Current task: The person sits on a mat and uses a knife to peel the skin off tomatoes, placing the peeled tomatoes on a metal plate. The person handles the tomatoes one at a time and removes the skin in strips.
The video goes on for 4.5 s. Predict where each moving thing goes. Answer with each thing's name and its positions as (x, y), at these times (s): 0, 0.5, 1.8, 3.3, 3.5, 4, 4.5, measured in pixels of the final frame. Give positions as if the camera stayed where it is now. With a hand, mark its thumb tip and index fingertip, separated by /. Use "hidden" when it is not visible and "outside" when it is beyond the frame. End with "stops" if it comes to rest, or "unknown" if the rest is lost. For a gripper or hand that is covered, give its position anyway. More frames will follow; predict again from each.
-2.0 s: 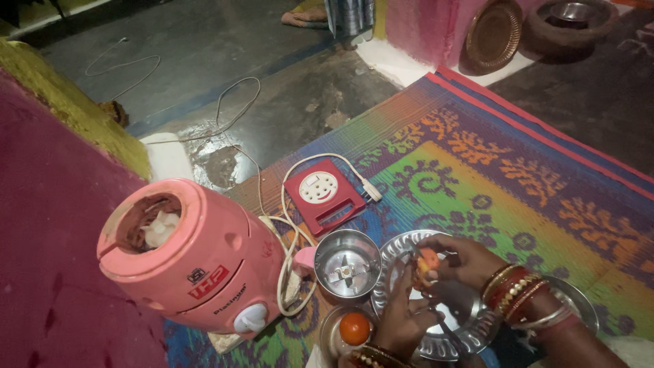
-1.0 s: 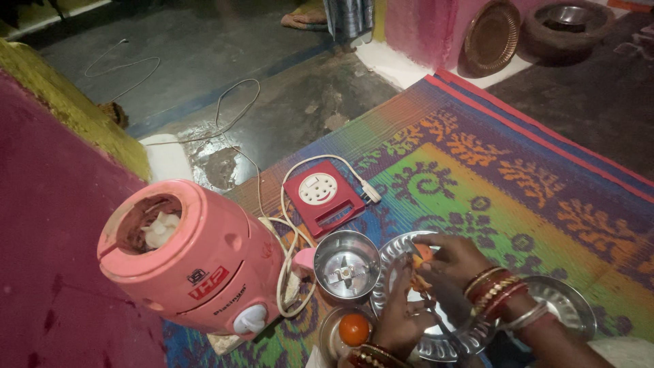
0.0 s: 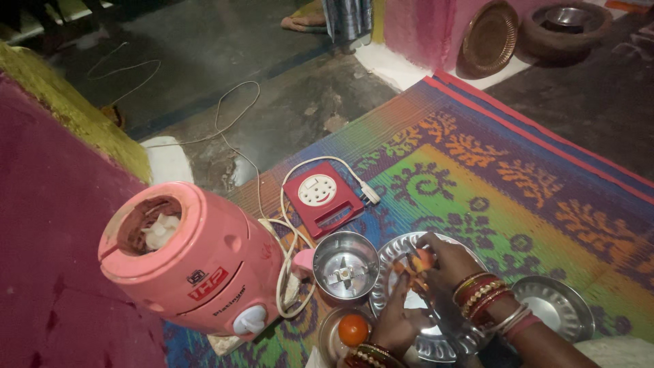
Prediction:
left hand: (430, 320)/(406, 273) (429, 320)/(406, 275) (434, 320)/(407, 264) (435, 314)/(406, 259) (431, 319)/(408, 264) (432, 322)/(415, 270) (434, 320)/(410, 266)
right hand: (427, 270)/(420, 245) (426, 274)/(416, 251) (422, 267)/(414, 249) (420, 272)/(416, 251) (416, 271)/(409, 255) (415, 270)/(409, 262) (426, 272)/(416, 251)

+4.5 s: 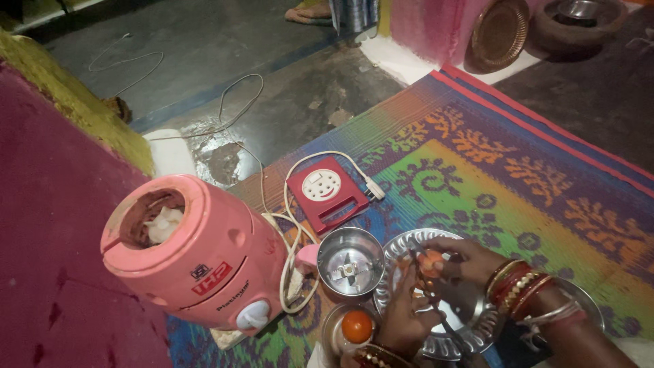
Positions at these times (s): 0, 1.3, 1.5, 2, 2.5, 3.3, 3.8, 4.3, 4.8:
partly peeled tomato: (430, 263) (429, 258) (426, 249) (428, 260) (427, 259) (426, 257) (428, 261) (426, 266) (423, 264)

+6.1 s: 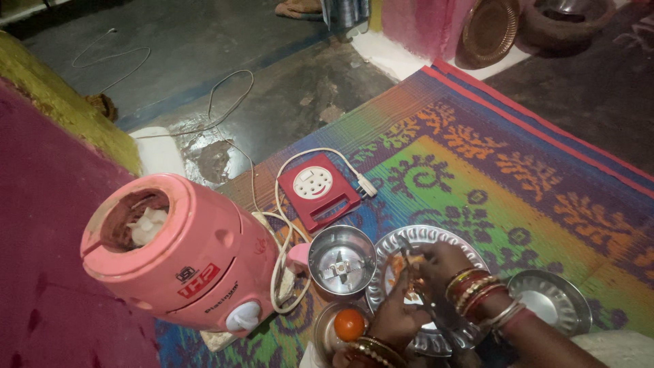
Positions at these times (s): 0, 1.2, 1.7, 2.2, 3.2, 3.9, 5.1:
left hand: (432, 316)/(407, 263) (431, 304)/(416, 262) (431, 301)/(401, 249) (422, 293)/(409, 257) (440, 307)/(404, 257) (431, 301)/(402, 257) (434, 305)/(401, 254)
right hand: (415, 263)/(411, 259) (417, 256)/(409, 245) (412, 247)/(406, 237) (415, 268)/(405, 251) (414, 256)/(407, 242) (417, 268)/(411, 244) (409, 259)/(404, 239)

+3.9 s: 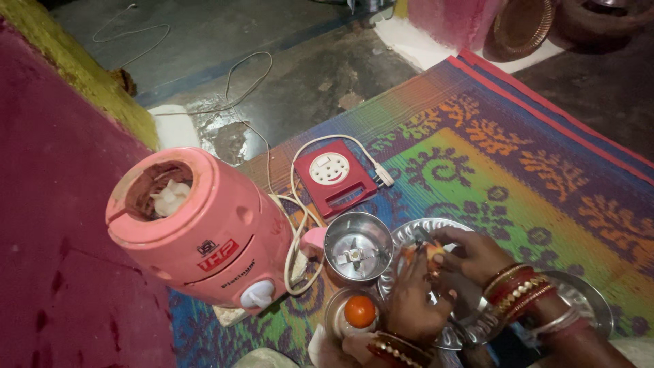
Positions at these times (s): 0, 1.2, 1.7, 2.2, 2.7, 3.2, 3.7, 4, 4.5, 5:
left hand: (450, 293)/(421, 247) (451, 297)/(419, 245) (441, 287)/(430, 250) (430, 274)/(424, 250) (426, 258)/(419, 240) (424, 268)/(421, 253) (432, 262)/(427, 262) (423, 267)/(420, 263) (421, 266)/(420, 261) (415, 262)/(414, 261)
right hand: (435, 260)/(429, 236) (427, 250)/(422, 230) (436, 256)/(430, 240) (439, 259)/(428, 238) (434, 254)/(428, 240) (434, 266)/(423, 257) (437, 258)/(425, 244) (432, 261)/(420, 251) stops

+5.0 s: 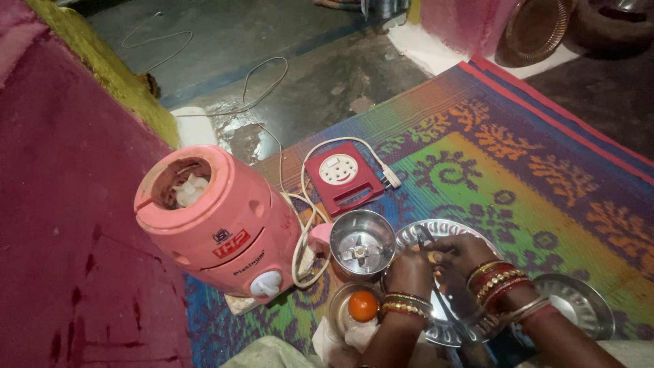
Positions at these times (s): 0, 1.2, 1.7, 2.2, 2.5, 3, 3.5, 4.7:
right hand: (432, 256)/(425, 246) (431, 255)/(425, 245) (435, 256)/(437, 248) (438, 248)/(441, 246) (433, 250)/(435, 248) (428, 256)/(435, 253) (437, 250)/(434, 235) (440, 253)/(436, 243)

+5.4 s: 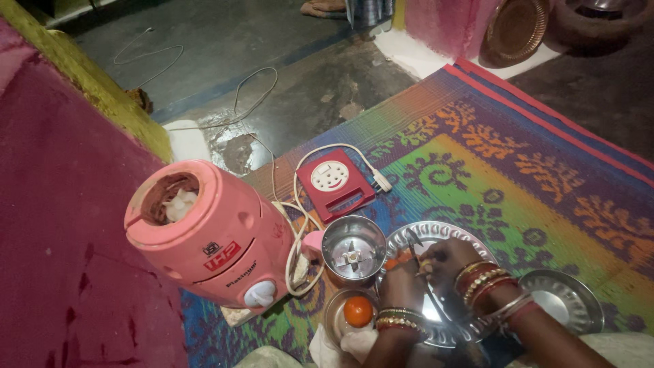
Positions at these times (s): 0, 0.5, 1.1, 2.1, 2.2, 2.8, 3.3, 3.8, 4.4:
left hand: (421, 269)/(423, 261) (417, 262)/(419, 257) (412, 259)/(415, 253) (409, 261)/(409, 260) (412, 262)/(411, 260) (408, 260)/(413, 266) (416, 261)/(415, 263) (415, 264)/(419, 265) (413, 271)/(416, 274)
right hand: (427, 263)/(423, 258) (426, 257)/(420, 245) (427, 258)/(417, 241) (422, 263)/(416, 254) (419, 259)/(414, 252) (423, 263)/(418, 260) (422, 260)/(414, 251) (420, 261)/(417, 255) (423, 267)/(420, 266)

